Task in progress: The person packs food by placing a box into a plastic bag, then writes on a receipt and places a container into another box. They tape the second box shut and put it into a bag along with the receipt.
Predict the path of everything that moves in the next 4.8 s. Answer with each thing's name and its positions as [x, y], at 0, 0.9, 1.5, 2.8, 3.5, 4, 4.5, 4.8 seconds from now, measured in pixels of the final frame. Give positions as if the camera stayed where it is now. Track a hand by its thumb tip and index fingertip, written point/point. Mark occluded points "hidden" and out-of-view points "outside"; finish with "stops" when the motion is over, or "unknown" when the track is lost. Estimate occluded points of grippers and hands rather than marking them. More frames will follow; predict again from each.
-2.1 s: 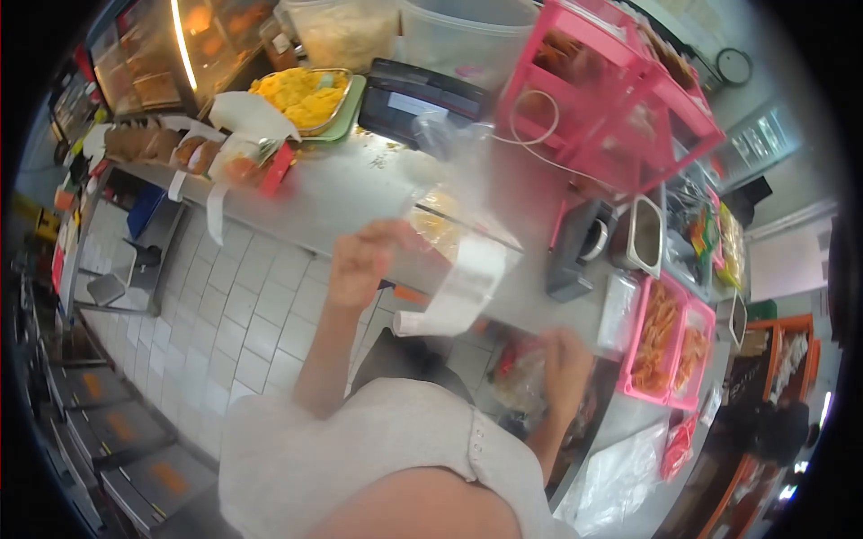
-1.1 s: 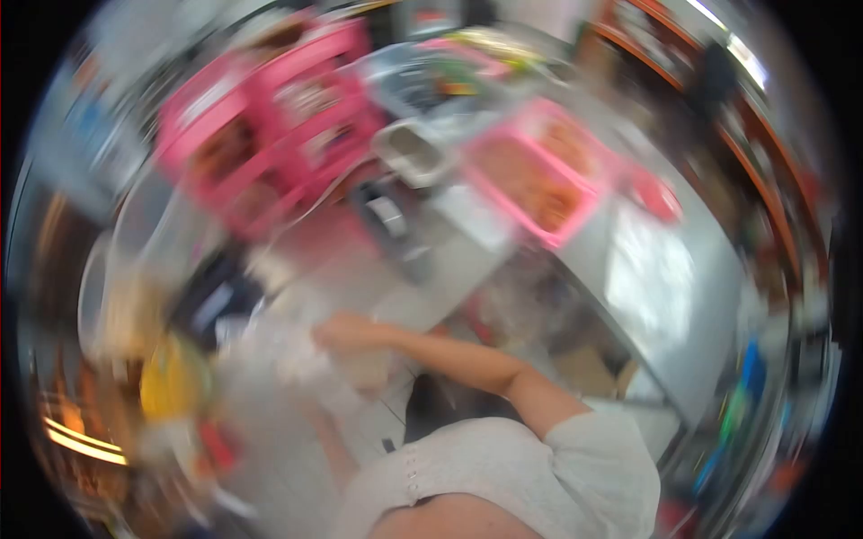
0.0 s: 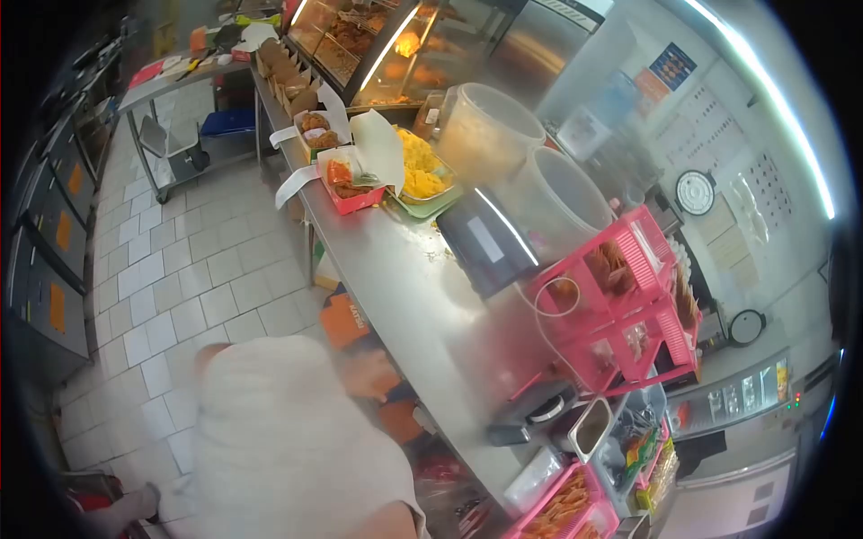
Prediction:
red and white chicken meal box: [351, 182] [368, 224] [419, 266] [419, 266] [419, 266] [419, 266] [419, 267] [422, 277]
narrow white order slip: [294, 185] [328, 244] [447, 365] hidden [446, 374] [479, 349] [507, 326] [507, 326]
pink pen: [526, 385] [526, 385] [530, 382] [466, 408] [473, 396] [471, 398] [501, 345] [524, 368]
left hand: [381, 382]/[387, 366] [320, 260]/[323, 250] [437, 372]/[461, 354] unknown
right hand: [473, 511]/[486, 511] [374, 247]/[384, 247] [513, 386]/[524, 390] [469, 376]/[463, 390] [477, 361]/[470, 376] [457, 364]/[457, 379] [493, 322]/[512, 329] [470, 257]/[478, 263]

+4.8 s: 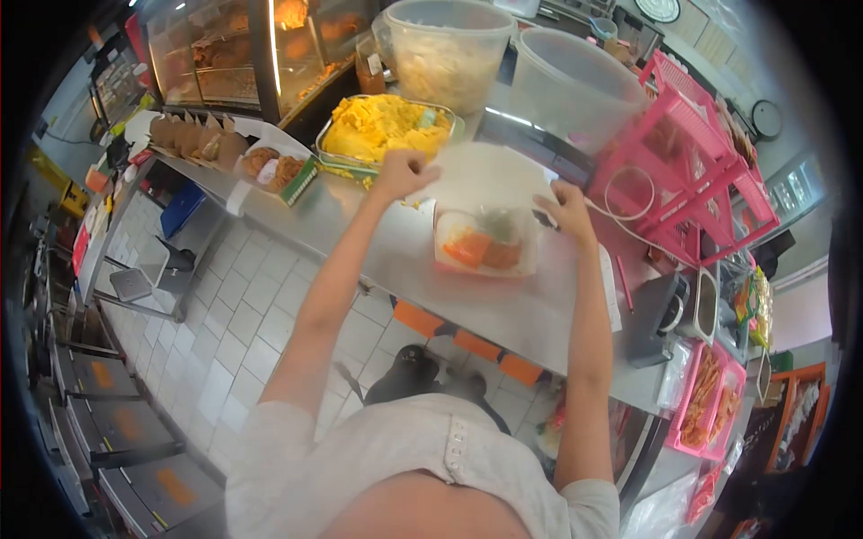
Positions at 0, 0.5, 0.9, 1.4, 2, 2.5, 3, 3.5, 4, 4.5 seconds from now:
red and white chicken meal box: [484, 239] [488, 257] [490, 271] [492, 266] [494, 271] [498, 274] [509, 278] [512, 279] [502, 275] [507, 266]
left hand: [433, 179]/[422, 166] [466, 152]/[463, 164] [471, 172]/[478, 169] [482, 175]/[485, 169] [457, 243]/[467, 219] [455, 238]/[468, 220] [463, 249]/[472, 229] [475, 268]/[472, 241] [467, 284]/[469, 245] [471, 281]/[491, 259]
right hand: [536, 204]/[547, 206] [573, 206]/[554, 206] [571, 207]/[563, 211] [562, 209]/[572, 184] [564, 270]/[557, 237] [575, 260]/[573, 242] [559, 276]/[562, 263] [546, 294]/[560, 264] [545, 297]/[555, 273] [531, 304]/[529, 274]

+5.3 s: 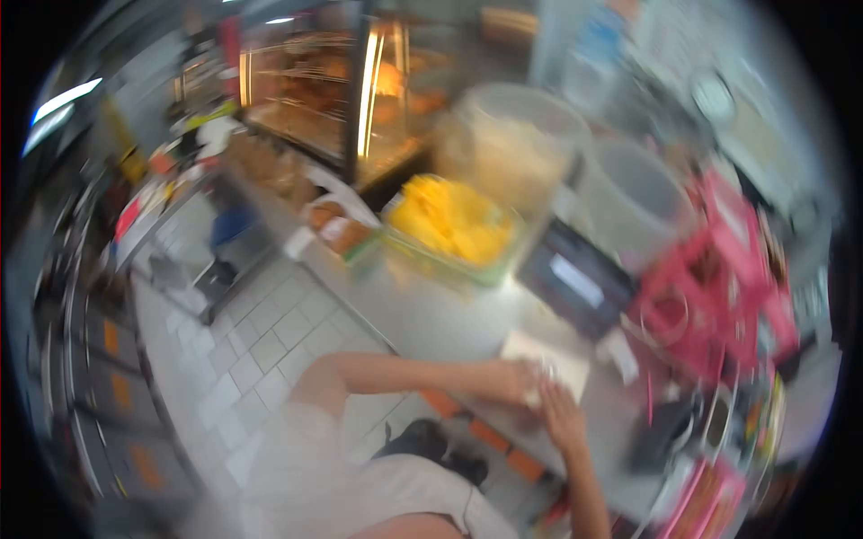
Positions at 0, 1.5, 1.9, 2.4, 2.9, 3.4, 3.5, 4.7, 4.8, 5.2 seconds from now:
long printed receipt: hidden outside [451, 204] [557, 383] [580, 421] [608, 401] [606, 388] outside outside hidden
left hand: [520, 407]/[541, 387] outside [435, 219]/[441, 206] [503, 428]/[522, 403] [520, 458]/[538, 436] [528, 436]/[554, 374] [553, 396]/[559, 356] outside outside outside
right hand: [536, 410]/[544, 386] [511, 391]/[513, 391] [484, 289]/[492, 272] [607, 358]/[582, 330] [638, 409]/[617, 377] [628, 403]/[614, 385] [617, 392]/[601, 380] [424, 286]/[433, 287] [419, 279]/[428, 278] [434, 295]/[442, 291]

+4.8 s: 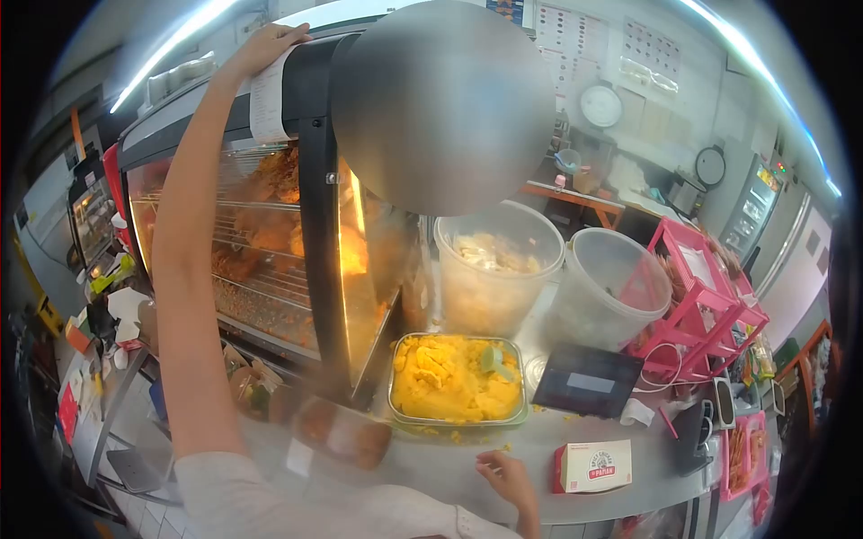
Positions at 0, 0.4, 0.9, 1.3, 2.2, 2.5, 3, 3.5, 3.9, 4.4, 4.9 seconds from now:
red and white chicken meal box: [593, 466] [593, 466] [593, 466] [593, 466] [594, 463] [588, 462] [604, 465] [646, 463] stops
piece of clear tape: hidden hidden hidden [706, 454] [615, 485] [601, 482] hidden hidden hidden hidden hidden
left hand: [304, 35]/[300, 44] [308, 39]/[310, 30] [596, 307]/[588, 280] [697, 469]/[696, 455] [591, 488]/[598, 471] [590, 491]/[595, 467] [605, 496]/[619, 470] [668, 502]/[673, 492] unknown
right hand: [479, 466]/[482, 457] [508, 477]/[508, 467] [706, 449]/[704, 457] [714, 449]/[706, 457] [617, 491]/[612, 485] [607, 481]/[608, 476] [630, 492]/[653, 467] unknown

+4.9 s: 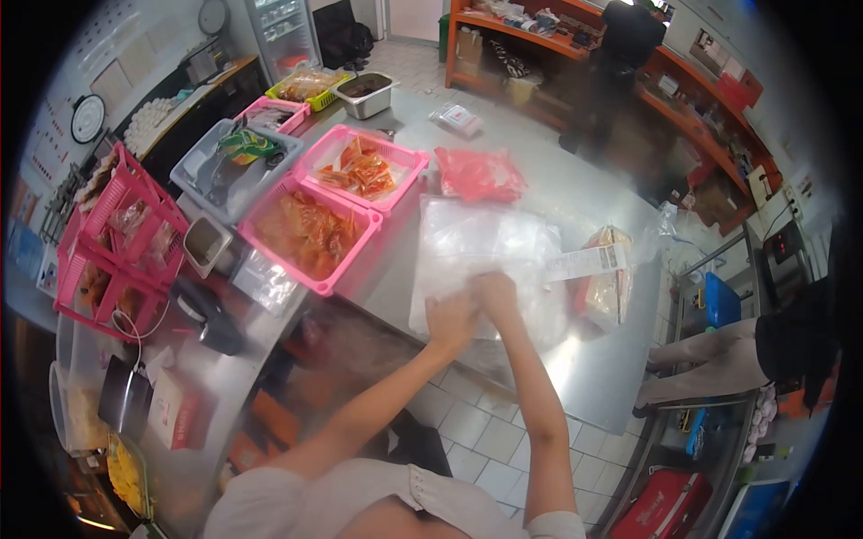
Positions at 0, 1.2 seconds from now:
clear plastic bag: [488, 272] [469, 300]
left hand: [477, 312]/[471, 294] [490, 310]/[487, 286]
right hand: [479, 290]/[479, 288] [404, 391]/[392, 378]

